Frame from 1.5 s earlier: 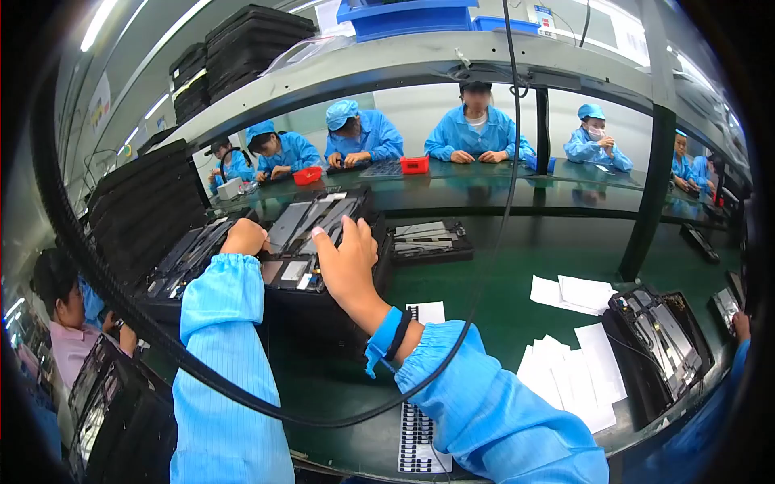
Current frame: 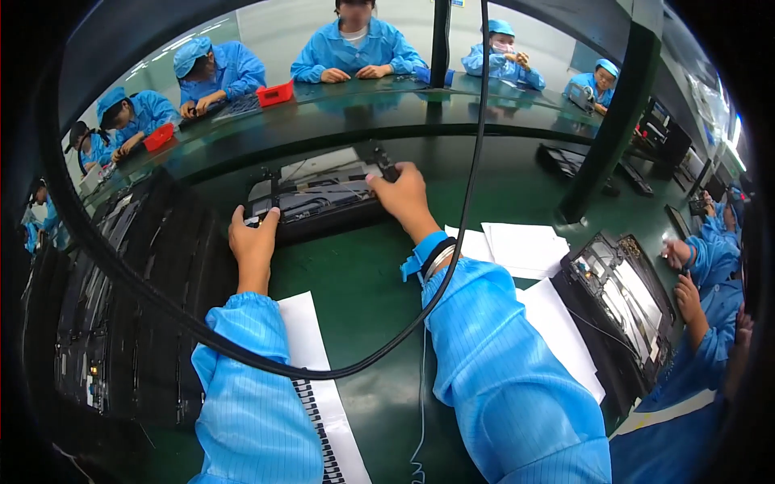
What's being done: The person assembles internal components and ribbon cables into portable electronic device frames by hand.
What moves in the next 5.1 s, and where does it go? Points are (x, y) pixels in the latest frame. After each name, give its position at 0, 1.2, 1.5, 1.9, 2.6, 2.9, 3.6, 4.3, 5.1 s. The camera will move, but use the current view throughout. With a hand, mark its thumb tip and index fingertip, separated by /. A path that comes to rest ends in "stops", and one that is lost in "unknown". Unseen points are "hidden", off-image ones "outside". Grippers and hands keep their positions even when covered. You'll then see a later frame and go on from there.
open device frame in black tray: (321, 191) (458, 347) (461, 359) (465, 364) (465, 364) (465, 364) (450, 365) stops
white sheet of black stickers: (312, 393) (346, 409) (357, 410) (359, 411) (352, 415) (350, 416) (331, 407) stops
left hand: (277, 211)/(242, 208) outside/(338, 444) (349, 476)/(348, 435) (345, 440)/(338, 397) (341, 445)/(336, 390) (343, 446)/(336, 393) (402, 478)/(422, 459) (420, 476)/(443, 466) (422, 471)/(439, 460)
right hand: (369, 176)/(394, 170) (573, 328)/(553, 328) (574, 349)/(573, 342) (361, 403)/(355, 389) (350, 365)/(349, 359) (347, 360)/(348, 362) (482, 439)/(484, 438) (477, 440)/(479, 441) (482, 449)/(485, 440)

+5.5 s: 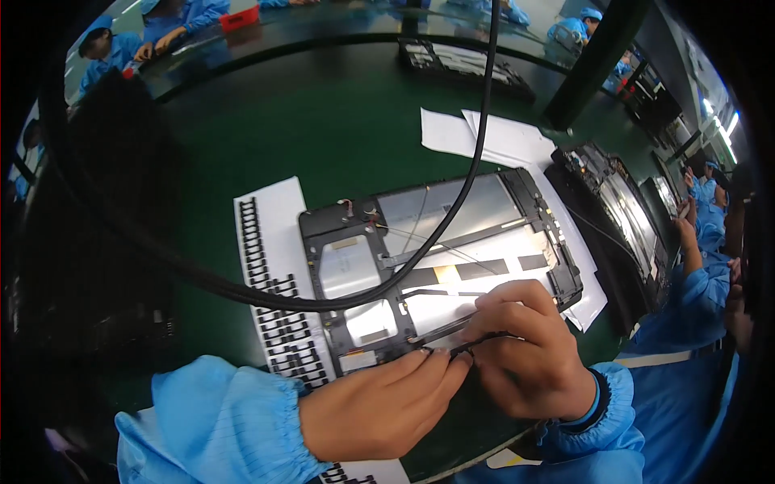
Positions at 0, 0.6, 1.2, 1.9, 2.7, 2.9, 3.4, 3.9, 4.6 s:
open device frame in black tray: (436, 266) (475, 255) (475, 255) (449, 258) (463, 256) (460, 254) (462, 251) (448, 249) (497, 208)
white sheet of black stickers: (291, 327) (322, 363) (320, 361) (280, 268) stops
left hand: (427, 396)/(444, 375) (298, 330)/(286, 283) (289, 325)/(278, 278) (473, 384)/(504, 353) (508, 378)/(525, 348) (497, 372)/(514, 345) (504, 375)/(523, 340) (474, 375)/(511, 342) (304, 293)/(298, 230)
right hand: (490, 362)/(493, 358) (302, 286)/(307, 271) (286, 270)/(288, 252) (551, 323)/(555, 319) (549, 323)/(552, 323) (554, 325)/(557, 318) (549, 332)/(553, 319) (549, 319)/(553, 309) (597, 235)/(604, 192)

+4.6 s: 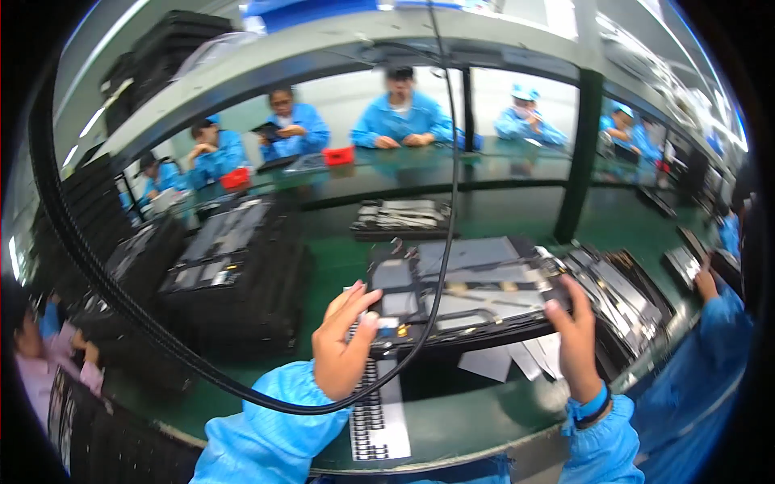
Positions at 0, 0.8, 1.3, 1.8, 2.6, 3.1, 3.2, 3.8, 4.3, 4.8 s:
open device frame in black tray: (466, 293) (213, 241) (211, 250) (210, 238) stops
open device frame in black tray: (402, 218) (402, 218) (402, 218) (402, 218) (374, 244) (401, 194) (415, 174) (489, 337) (458, 326) (458, 326)
white sheet of black stickers: (379, 399) (379, 399) (379, 399) (379, 399) (379, 399) (379, 399) (379, 399) (370, 381) (369, 382) (360, 393)
left hand: (371, 317)/(372, 295) (210, 301)/(210, 291) (162, 294)/(147, 284) (194, 345)/(150, 333) (334, 241)/(314, 238) (349, 214)/(328, 204) (361, 216)/(337, 202) (381, 441)/(382, 401) (358, 381)/(359, 351) (343, 385)/(351, 353)
right hand: (546, 303)/(558, 276) (271, 176)/(272, 180) (262, 179)/(275, 174) (340, 203)/(348, 191) (405, 229)/(419, 229) (447, 167)/(447, 171) (468, 137)/(469, 140) (564, 317)/(561, 311) (384, 347)/(388, 348) (353, 371)/(359, 362)

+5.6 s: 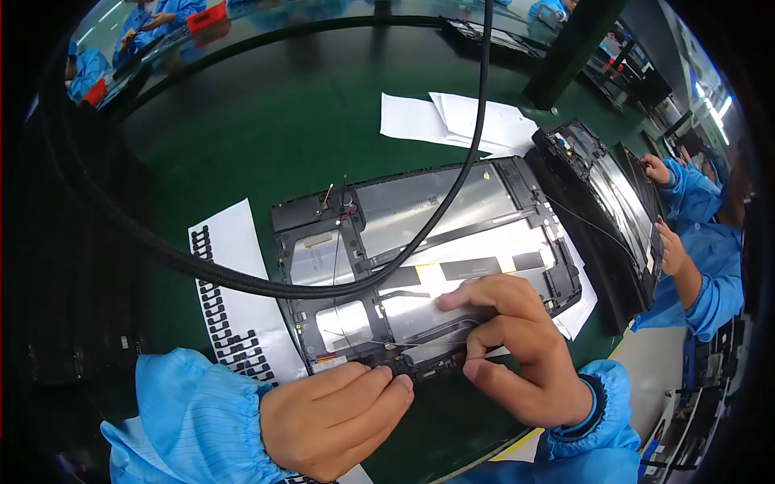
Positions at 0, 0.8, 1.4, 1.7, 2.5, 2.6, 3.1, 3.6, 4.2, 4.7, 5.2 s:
open device frame in black tray: (424, 264) (420, 269) (421, 270) (428, 276) (453, 288) (453, 288) (439, 258) (447, 258) (458, 258) (459, 253) (461, 252)
white sheet of black stickers: (248, 327) (248, 327) (248, 327) (248, 327) (275, 372) (283, 368) (240, 312) stops
left hand: (371, 416)/(399, 393) (397, 407)/(425, 386) (400, 409)/(428, 388) (327, 427)/(386, 423) (280, 420)/(284, 386) (288, 420)/(297, 387) (449, 400)/(491, 373) (459, 379)/(481, 359) (504, 376)/(523, 353) (490, 369)/(507, 346) (490, 371)/(506, 346)
right hand: (474, 368)/(479, 364) (482, 362)/(488, 352) (478, 371)/(481, 361) (480, 379)/(480, 368) (307, 439)/(318, 443) (311, 460)/(323, 462) (557, 306)/(559, 305) (543, 323)/(545, 321) (540, 318)/(541, 318) (547, 327)/(554, 314) (543, 330)/(545, 316)

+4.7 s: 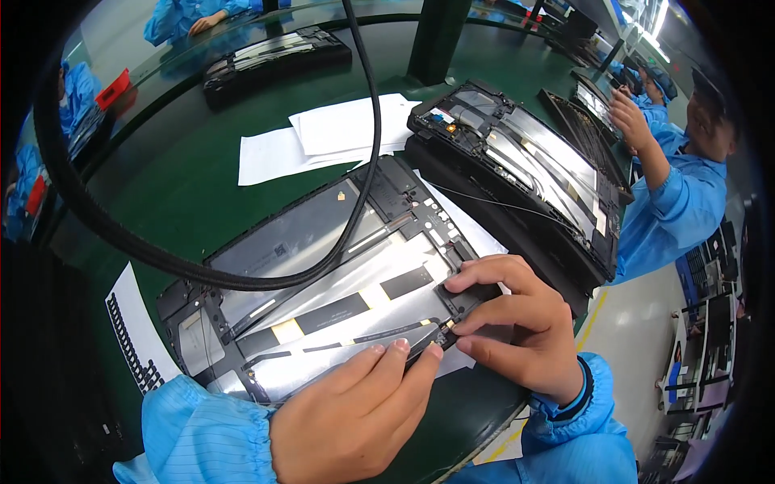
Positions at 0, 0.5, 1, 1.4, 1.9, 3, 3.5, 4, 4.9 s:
open device frame in black tray: (327, 290) (328, 289) (319, 286) (324, 313) (317, 297) (176, 207) hidden hidden hidden
left hand: (401, 405)/(417, 377) (402, 407)/(415, 378) (382, 404)/(422, 365) (232, 431)/(252, 410) (406, 380)/(432, 336) (152, 400)/(87, 337) unknown
right hand: (467, 344)/(468, 331) (464, 347)/(458, 335) (461, 332)/(456, 322) (496, 354)/(498, 344) (470, 324)/(459, 313) (475, 88)/(467, 39) unknown

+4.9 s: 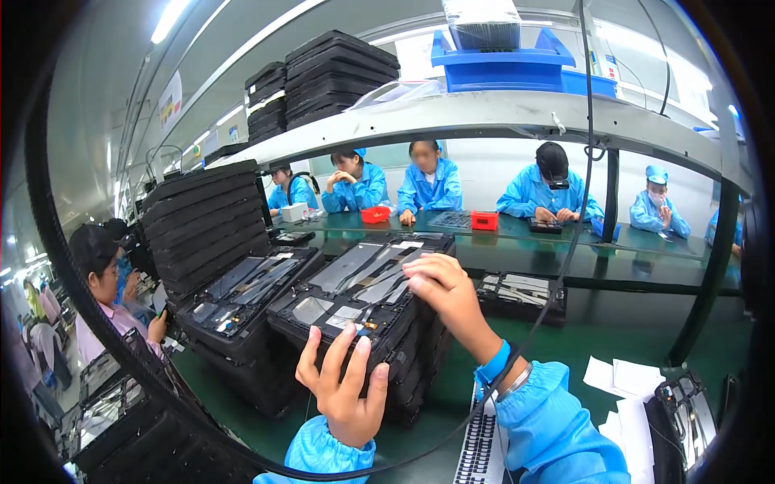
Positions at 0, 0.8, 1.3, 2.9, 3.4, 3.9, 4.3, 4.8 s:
open device frame in black tray: (357, 290) (350, 292) (364, 282) (414, 214) (420, 213) (407, 215) (407, 215) hidden
open device frame in black tray: (521, 295) (507, 293) (517, 297) (527, 299) (527, 299) (517, 303) (527, 308) (532, 284)
stack of black trays with device frames: (381, 345) (374, 327) (383, 323) (426, 264) (425, 265) (413, 262) stops
left hand: (384, 365)/(367, 343) (334, 381)/(305, 367) (334, 360)/(324, 346) (366, 275)/(378, 275) (362, 210)/(359, 211) (487, 392)/(492, 348) (492, 349)/(494, 324) (478, 300)/(463, 286)
right hand: (410, 285)/(409, 277) (463, 309)/(456, 296) (492, 307)/(488, 300) (476, 334)/(486, 312) (459, 261)/(473, 235) (570, 311)/(575, 300) (573, 327)/(584, 320) (574, 266)/(572, 268)

